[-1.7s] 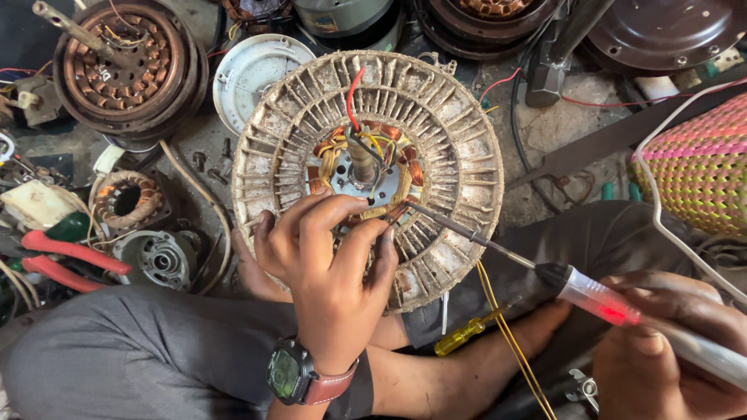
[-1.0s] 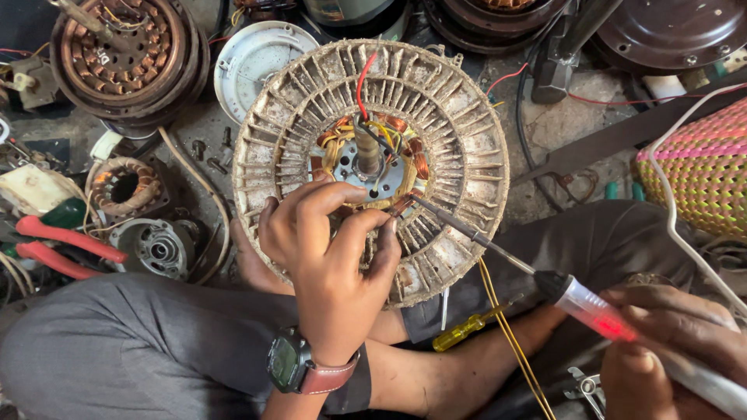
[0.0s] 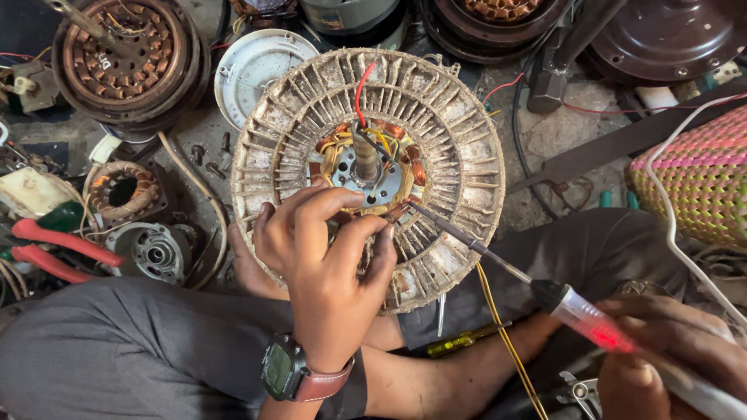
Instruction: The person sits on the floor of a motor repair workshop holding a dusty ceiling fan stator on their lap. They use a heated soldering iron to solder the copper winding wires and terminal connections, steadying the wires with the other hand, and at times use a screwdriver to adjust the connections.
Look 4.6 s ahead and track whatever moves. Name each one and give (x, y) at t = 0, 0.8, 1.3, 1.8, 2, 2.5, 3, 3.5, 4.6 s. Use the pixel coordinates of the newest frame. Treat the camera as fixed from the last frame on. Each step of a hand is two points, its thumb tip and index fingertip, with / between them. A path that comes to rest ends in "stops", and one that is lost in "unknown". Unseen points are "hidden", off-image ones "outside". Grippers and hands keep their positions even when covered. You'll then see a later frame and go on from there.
soldering iron with clear handle and red light: (570, 304) (572, 303) (590, 302) (583, 303) (574, 303) (570, 304) (592, 303) (580, 300) (601, 299)
right hand: (612, 346)/(615, 320) (627, 349)/(636, 312) (644, 357)/(647, 341) (645, 356)/(649, 344) (641, 352)/(644, 343) (633, 338)/(648, 317) (651, 363)/(651, 345) (645, 361)/(647, 340) (612, 366)/(617, 342)

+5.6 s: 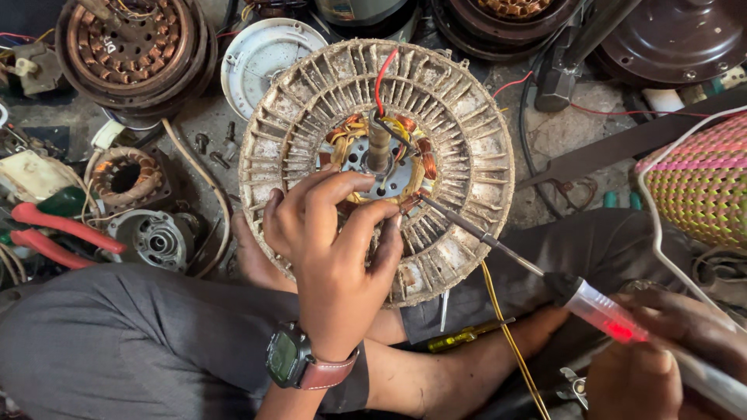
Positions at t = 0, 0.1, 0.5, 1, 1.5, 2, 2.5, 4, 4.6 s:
soldering iron with clear handle and red light: (581, 299) (578, 301) (585, 307) (584, 298) (591, 305) (577, 304) (575, 307) (565, 306) (572, 308)
left hand: (392, 226)/(389, 210) (392, 226)/(388, 210) (393, 224)/(390, 210) (392, 223)/(389, 210) (391, 222)/(387, 208) (390, 227)/(386, 208) (387, 228)/(383, 215) (389, 229)/(372, 178) (386, 229)/(370, 178)
right hand: (623, 362)/(629, 336) (618, 362)/(625, 336) (622, 363)/(634, 333) (634, 363)/(638, 340) (674, 329)/(658, 309) (654, 360)/(646, 346) (653, 357)/(650, 350) (637, 349)/(644, 343) (646, 352)/(648, 344)

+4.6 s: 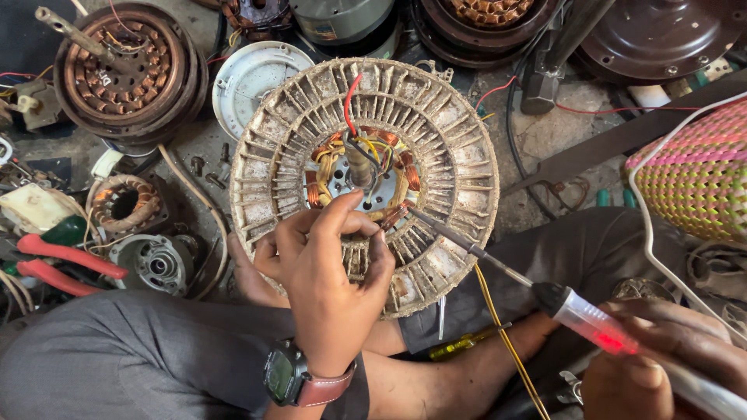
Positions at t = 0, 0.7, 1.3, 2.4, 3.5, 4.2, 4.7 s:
soldering iron with clear handle and red light: (570, 308) (565, 307) (589, 307) (599, 303) (601, 305) (584, 306) (575, 303)
right hand: (645, 350)/(648, 341) (636, 344)/(644, 329) (667, 356)/(653, 352) (649, 359)/(645, 346) (646, 354)/(645, 345) (650, 345)/(647, 332) (640, 340)/(635, 325)

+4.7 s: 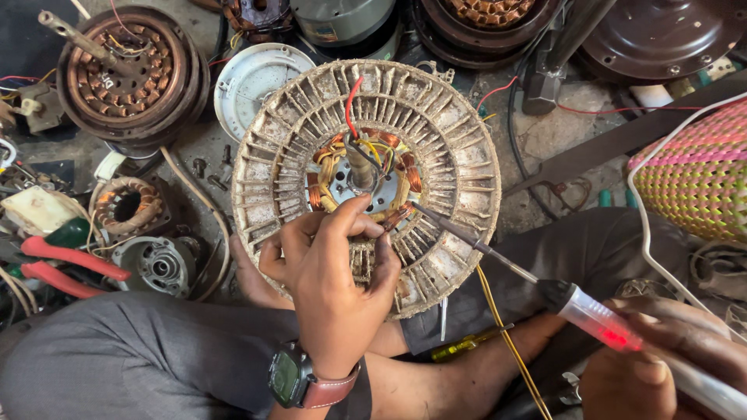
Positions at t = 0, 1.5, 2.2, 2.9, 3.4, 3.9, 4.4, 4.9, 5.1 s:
soldering iron with clear handle and red light: (575, 304) (566, 308) (563, 310) (573, 306) (566, 307) (569, 309) (625, 309) (701, 296) (716, 294)
left hand: (381, 242)/(363, 196) (381, 241)/(363, 194) (382, 243)/(365, 195) (381, 242)/(363, 196) (383, 239)/(363, 192) (350, 235)/(313, 196) (336, 235)/(317, 202) (476, 305)/(440, 245) (504, 314)/(474, 263)
right hand: (640, 343)/(635, 327) (632, 346)/(644, 318) (621, 354)/(632, 323) (634, 348)/(643, 317) (627, 352)/(654, 321) (619, 338)/(632, 307) (711, 366)/(689, 350) outside outside

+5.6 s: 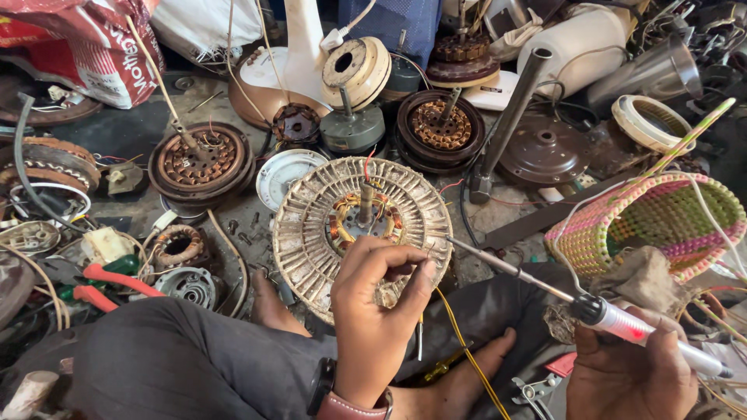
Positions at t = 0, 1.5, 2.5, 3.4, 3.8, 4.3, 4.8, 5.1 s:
soldering iron with clear handle and red light: (605, 316) (552, 318) (541, 327) (534, 352) (522, 357) (514, 357) (510, 359) (506, 352)
left hand: (432, 265)/(421, 258) (371, 271)/(361, 264) (375, 274)/(364, 269) (372, 274)/(363, 273) (373, 269)/(366, 272) stops
right hand: (676, 343)/(639, 331) (604, 331)/(578, 329) (594, 346)/(581, 340) (579, 377)/(584, 363) (587, 394)/(580, 366) (568, 385)/(564, 356) (558, 395)/(562, 364) (552, 380)/(563, 356)

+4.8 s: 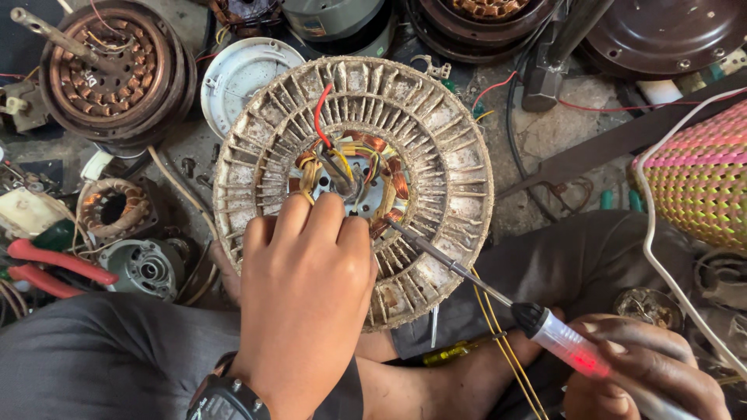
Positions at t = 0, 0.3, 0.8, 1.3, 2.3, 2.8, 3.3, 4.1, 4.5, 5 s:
soldering iron with clear handle and red light: (549, 331) (546, 332) (582, 305) (563, 314) (545, 335) (574, 325) (574, 321) (573, 320) (562, 325) (558, 323)
left hand: (364, 251)/(354, 257) (369, 252)/(351, 253) (369, 252)/(351, 250) (370, 251)/(350, 251) (369, 247)/(351, 245) (370, 244)/(353, 242) (372, 250)/(352, 241) (369, 252)/(348, 248) (370, 251)/(350, 245) (368, 245)/(347, 241)
right hand: (608, 387)/(622, 350) (608, 385)/(629, 349) (654, 355)/(636, 348) (637, 357)/(629, 349) (586, 388)/(604, 354) (623, 378)/(628, 343) (622, 379)/(627, 344) (631, 374)/(624, 344) (612, 364)/(618, 337) (608, 380)/(605, 353)

